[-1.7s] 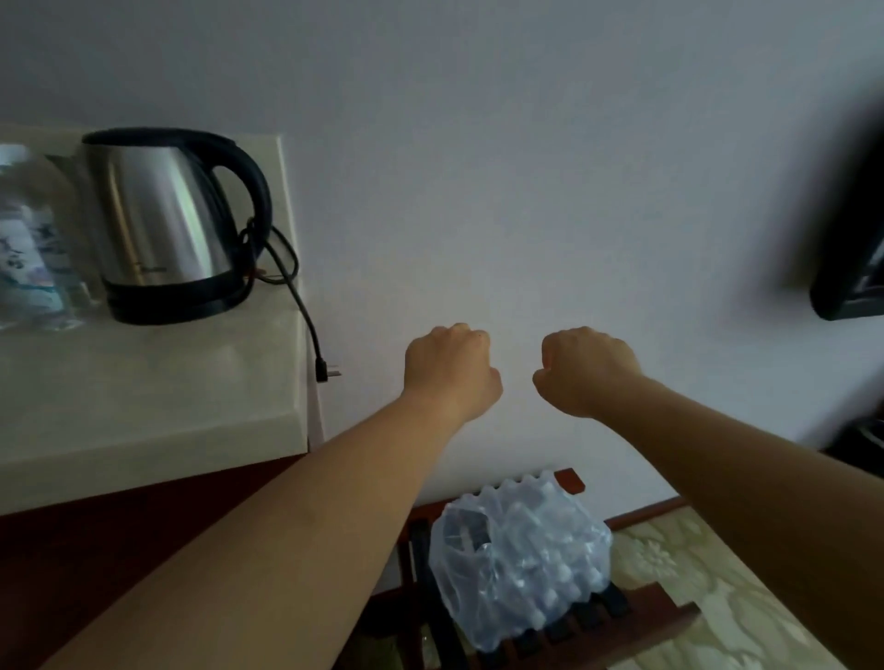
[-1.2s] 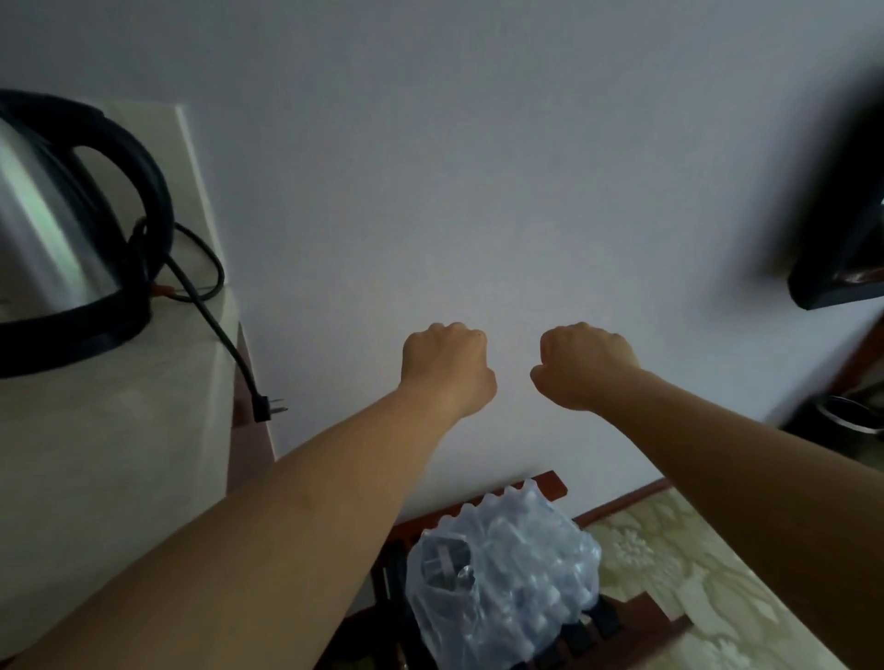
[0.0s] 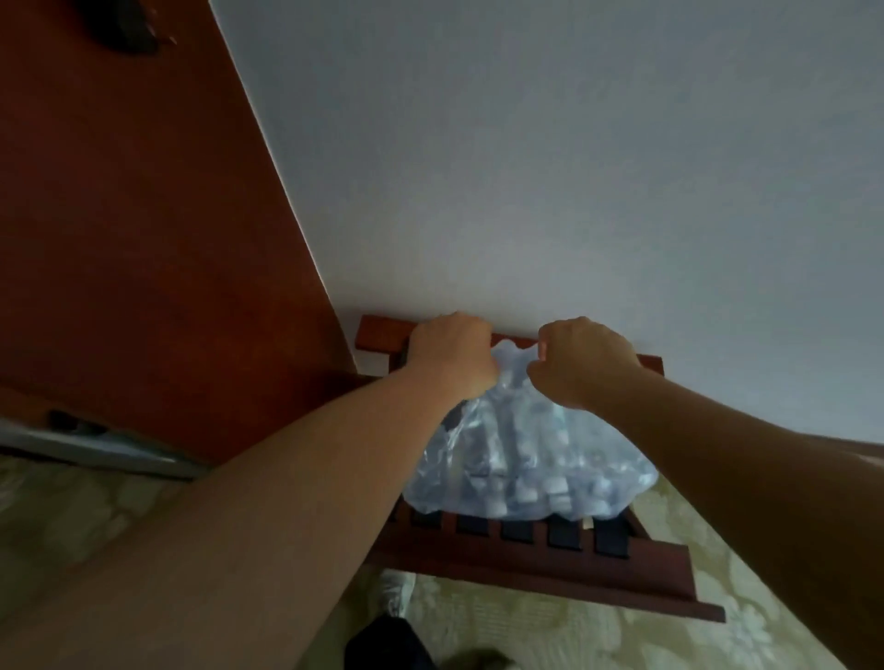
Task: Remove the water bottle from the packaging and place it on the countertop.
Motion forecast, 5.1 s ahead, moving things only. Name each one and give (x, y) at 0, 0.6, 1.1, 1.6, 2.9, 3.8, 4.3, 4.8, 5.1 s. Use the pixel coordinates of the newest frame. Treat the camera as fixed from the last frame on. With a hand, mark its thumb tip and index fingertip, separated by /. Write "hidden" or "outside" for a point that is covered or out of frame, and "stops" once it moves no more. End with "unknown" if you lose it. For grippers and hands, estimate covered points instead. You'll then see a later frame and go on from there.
clear water bottle with white cap: hidden hidden hidden (468, 459) (439, 398) (401, 337) hidden hidden hidden
left hand: (485, 346)/(477, 352) (465, 409)/(471, 406) (470, 408)/(472, 406) (460, 427)/(452, 391) (411, 423)/(409, 392) (173, 410)/(348, 459) unknown
right hand: (537, 350)/(540, 341) (509, 409)/(500, 399) (509, 416)/(501, 404) (509, 422)/(497, 416) (461, 398)/(446, 417) (347, 271)/(405, 276) unknown

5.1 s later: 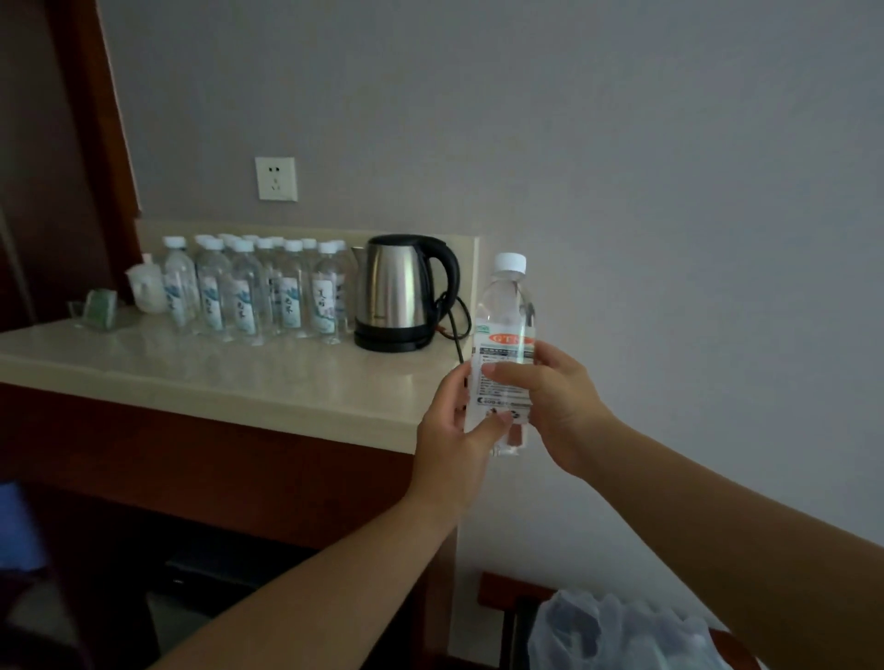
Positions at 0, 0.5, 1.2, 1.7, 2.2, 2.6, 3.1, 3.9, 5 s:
clear water bottle with white cap: (501, 356) (340, 329) (321, 302) (282, 298) (278, 295) stops
left hand: (508, 409)/(489, 358) (353, 387)/(336, 332) (330, 348)/(317, 305) (299, 338)/(283, 302) (288, 333)/(277, 308) (275, 331)/(265, 324) (267, 333)/(273, 308) (265, 333)/(271, 305) (288, 339)/(292, 335)
right hand: (483, 375)/(490, 351) (332, 348)/(350, 324) (312, 317)/(331, 296) (277, 314)/(292, 293) (276, 322)/(286, 301) (275, 332)/(283, 311) (276, 337)/(283, 318) (281, 339)/(297, 322) (337, 352)/(342, 347)

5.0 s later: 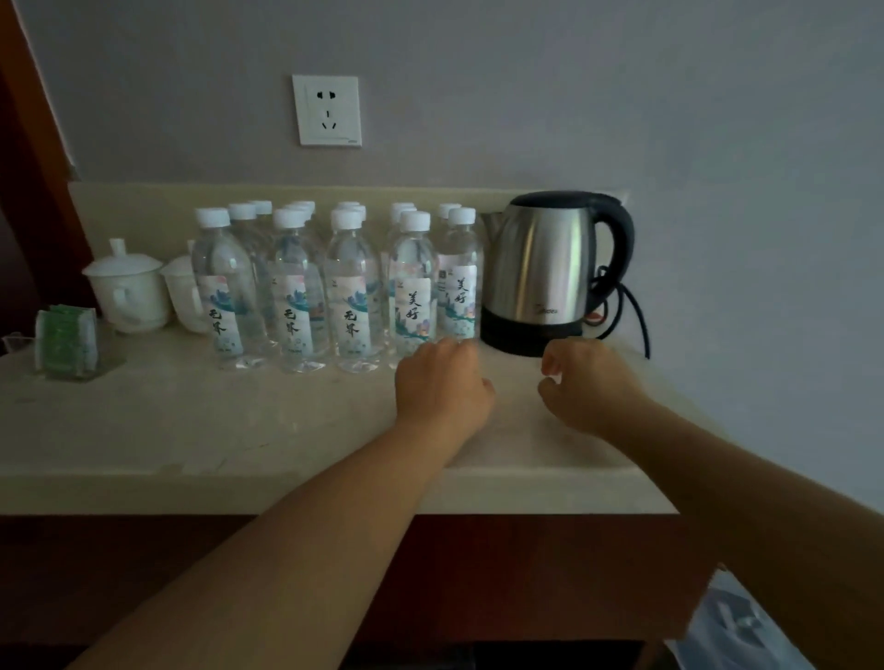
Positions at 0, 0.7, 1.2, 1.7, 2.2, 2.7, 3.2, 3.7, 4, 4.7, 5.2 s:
clear water bottle with white cap: hidden hidden hidden hidden hidden hidden hidden hidden hidden outside (756, 627)
left hand: (477, 367)/(470, 359) outside outside outside outside (865, 556)/(871, 566) (763, 611)/(757, 617) (772, 644)/(765, 640) (755, 643)/(750, 651) outside/(734, 655) (749, 635)/(718, 590)
right hand: (544, 376)/(541, 366) outside outside outside outside outside/(872, 551) (794, 613)/(788, 614) (782, 636)/(773, 626) (782, 630)/(768, 618) (779, 637)/(767, 629) (793, 629)/(773, 612)

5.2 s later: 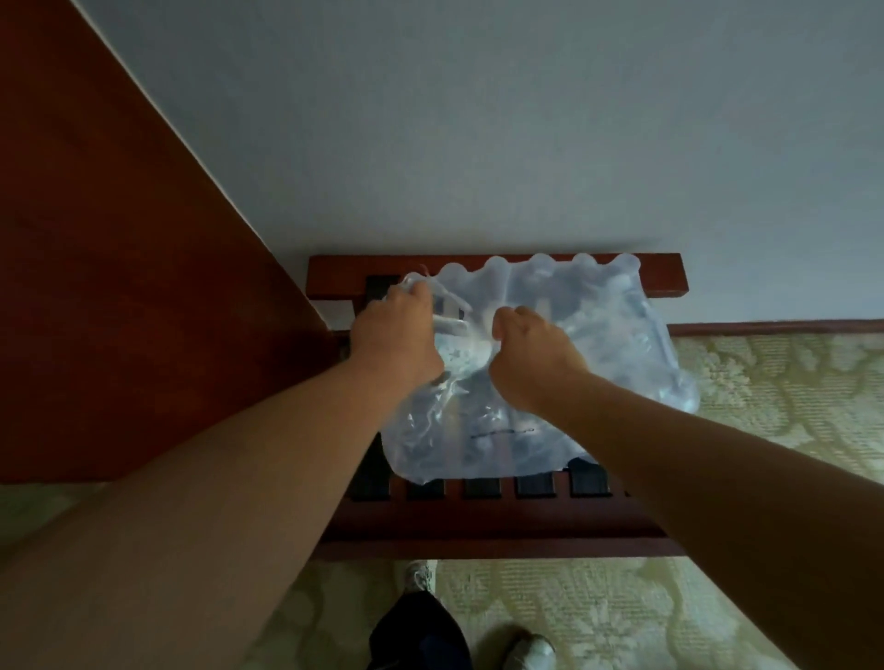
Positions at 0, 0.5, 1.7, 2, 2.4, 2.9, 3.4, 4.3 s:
clear water bottle with white cap: (453, 345) (436, 367) hidden hidden hidden hidden hidden hidden
left hand: (433, 357)/(420, 294) (403, 362)/(372, 299) unknown
right hand: (499, 350)/(492, 324) (492, 355)/(491, 352) unknown

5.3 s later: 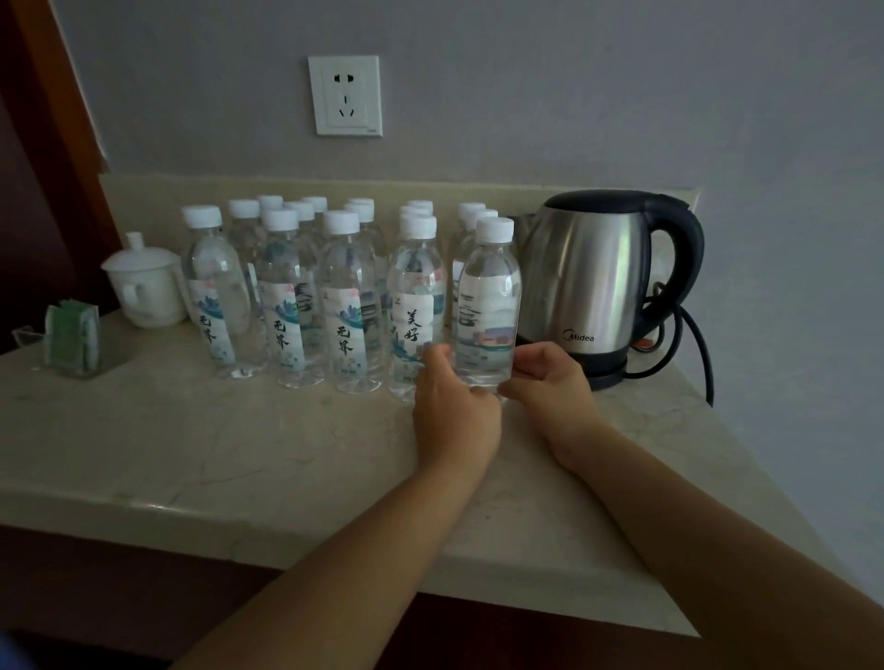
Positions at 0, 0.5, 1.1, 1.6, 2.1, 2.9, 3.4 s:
clear water bottle with white cap: (488, 307) (480, 307) (477, 307) (476, 307) (471, 314) hidden hidden
left hand: (473, 385)/(451, 344) (466, 387)/(454, 343) (464, 388)/(450, 336) (460, 382)/(453, 347) (540, 395)/(557, 380) outside outside
right hand: (497, 394)/(503, 361) (484, 387)/(504, 365) (476, 386)/(495, 352) (484, 382)/(511, 351) (643, 419)/(651, 394) outside outside

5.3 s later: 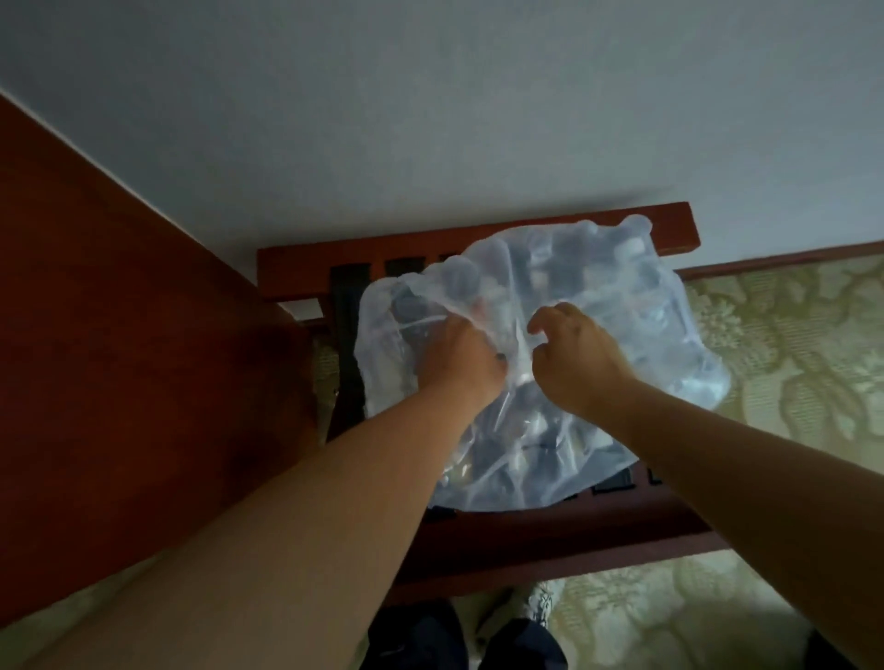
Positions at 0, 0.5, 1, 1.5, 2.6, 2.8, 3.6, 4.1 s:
clear water bottle with white cap: hidden hidden (489, 367) (485, 322) hidden hidden hidden hidden

